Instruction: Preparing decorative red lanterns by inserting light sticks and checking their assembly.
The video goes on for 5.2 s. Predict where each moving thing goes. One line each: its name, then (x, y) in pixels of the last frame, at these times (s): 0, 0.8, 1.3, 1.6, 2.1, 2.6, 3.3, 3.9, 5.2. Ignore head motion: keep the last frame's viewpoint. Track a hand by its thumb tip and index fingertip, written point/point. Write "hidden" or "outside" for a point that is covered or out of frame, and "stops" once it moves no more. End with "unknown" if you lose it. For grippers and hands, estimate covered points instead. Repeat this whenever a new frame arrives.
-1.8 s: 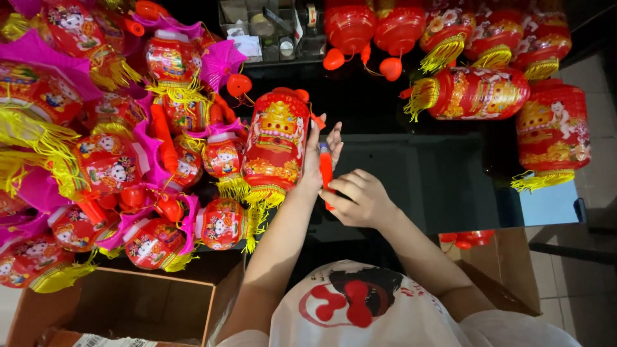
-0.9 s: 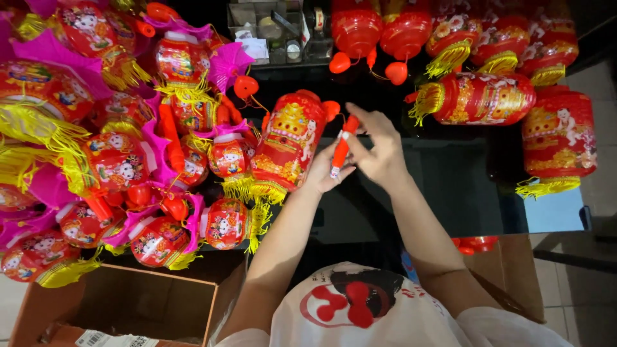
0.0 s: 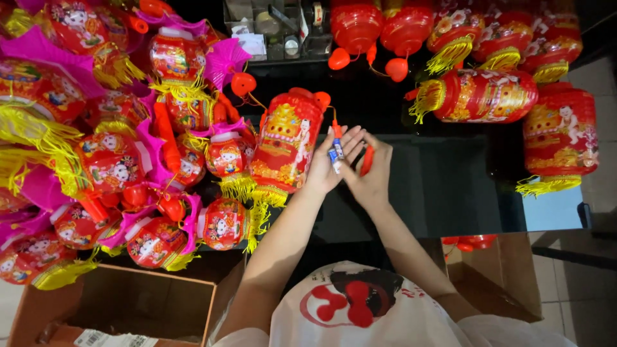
red tube lantern handle: (367, 161) hidden hidden (383, 155) (355, 157) (359, 156) (357, 154) (358, 161) (354, 148)
blue and white battery: (338, 148) (356, 129) (368, 117) stops
blue and white battery: (335, 160) (356, 140) (358, 134) stops
left hand: (333, 127)/(347, 127) (332, 128)/(341, 126) (340, 132)/(344, 127) (340, 133)/(343, 126) (335, 133)/(339, 128) (343, 137)/(344, 123) stops
right hand: (336, 164)/(363, 134) (350, 140)/(356, 118) (356, 139)/(374, 99) (390, 136)/(383, 134) (355, 168)/(357, 163) (364, 167)/(368, 160) (362, 166)/(363, 158) (355, 166)/(363, 160) (362, 159)/(358, 157)

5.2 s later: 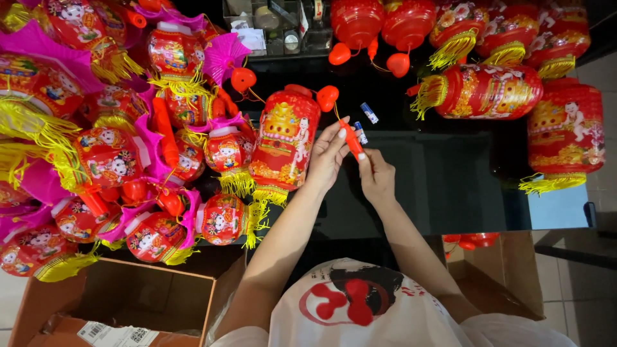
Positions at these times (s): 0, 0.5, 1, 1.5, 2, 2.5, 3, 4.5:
red cylindrical lantern with yellow tassel: (284, 140) (284, 140) (284, 140) (284, 140) (284, 140) (318, 151) (329, 147) (330, 146)
red tube lantern handle: (354, 145) (360, 149) (357, 149) (360, 151) (372, 146) (379, 161) (379, 155) (369, 159)
left hand: (345, 133)/(346, 118) (353, 139)/(352, 121) (355, 140)/(352, 127) (356, 142)/(357, 126) (357, 178)/(337, 140) (323, 186)/(286, 140) (309, 176)/(313, 148) (308, 176)/(316, 152)
right hand: (362, 156)/(358, 153) (367, 153)/(362, 158) (361, 155)/(358, 147) (358, 160)/(360, 152) (372, 154)/(368, 139) (387, 157)/(367, 153) (387, 153)/(367, 156) (375, 151)/(363, 150)

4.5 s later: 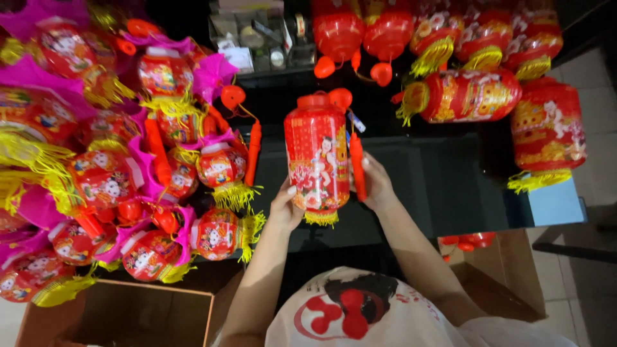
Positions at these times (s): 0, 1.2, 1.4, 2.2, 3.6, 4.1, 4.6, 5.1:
red cylindrical lantern with yellow tassel: (317, 156) (317, 157) (317, 158) (317, 157) (315, 157) (321, 168) (329, 225) (331, 233)
red tube lantern handle: (358, 167) (359, 156) (362, 158) (362, 159) (359, 160) (361, 172) (370, 186) (366, 191)
left hand: (298, 186)/(305, 163) (296, 186)/(305, 164) (297, 187)/(306, 165) (297, 187)/(306, 164) (297, 186)/(304, 162) (319, 210)/(303, 156) (314, 214)/(323, 215) (330, 241)/(317, 197)
right hand: (363, 159)/(351, 158) (364, 153)/(349, 152) (368, 152)/(352, 156) (367, 151)/(353, 154) (363, 157)/(348, 157) (361, 173)/(358, 164) (366, 214)/(362, 200) (361, 212)/(359, 187)

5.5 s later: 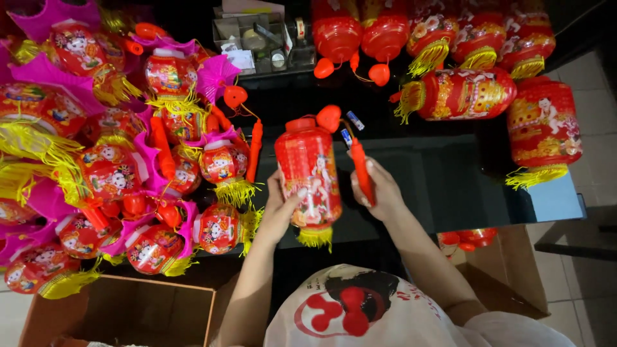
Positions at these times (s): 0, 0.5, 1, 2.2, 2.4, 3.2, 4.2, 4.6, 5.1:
red cylindrical lantern with yellow tassel: (308, 175) (287, 146) stops
red tube lantern handle: (362, 173) (356, 167) (359, 177) (349, 167) (346, 166) (346, 166) (348, 170) (347, 170) (345, 178)
left hand: (309, 190)/(291, 168) (336, 215)/(334, 200) (350, 165)/(352, 157) (322, 153)/(327, 145) (320, 153)/(325, 145) (318, 151)/(324, 144) (320, 152)/(326, 145) (319, 152)/(325, 146) (313, 147)/(323, 144)
right hand: (368, 163)/(352, 155) (360, 159)/(345, 166) (361, 175)/(355, 169) (363, 178)/(362, 173) (356, 181)/(361, 169) (357, 179)/(361, 166) (356, 183)/(361, 168) (352, 184)/(357, 170) (349, 189)/(350, 182)

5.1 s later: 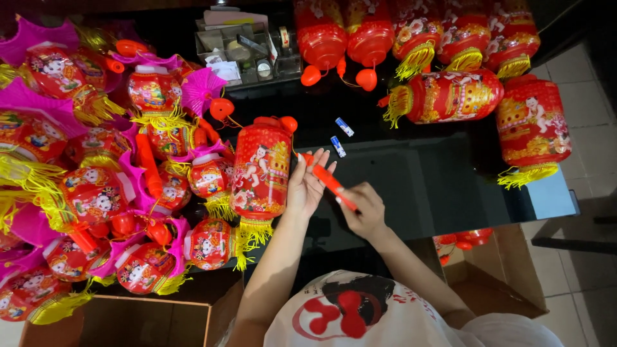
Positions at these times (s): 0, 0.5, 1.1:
red tube lantern handle: (335, 187) (326, 199) (360, 137)
right hand: (340, 198)/(340, 191) (330, 206)/(324, 198) (363, 149)/(365, 143)

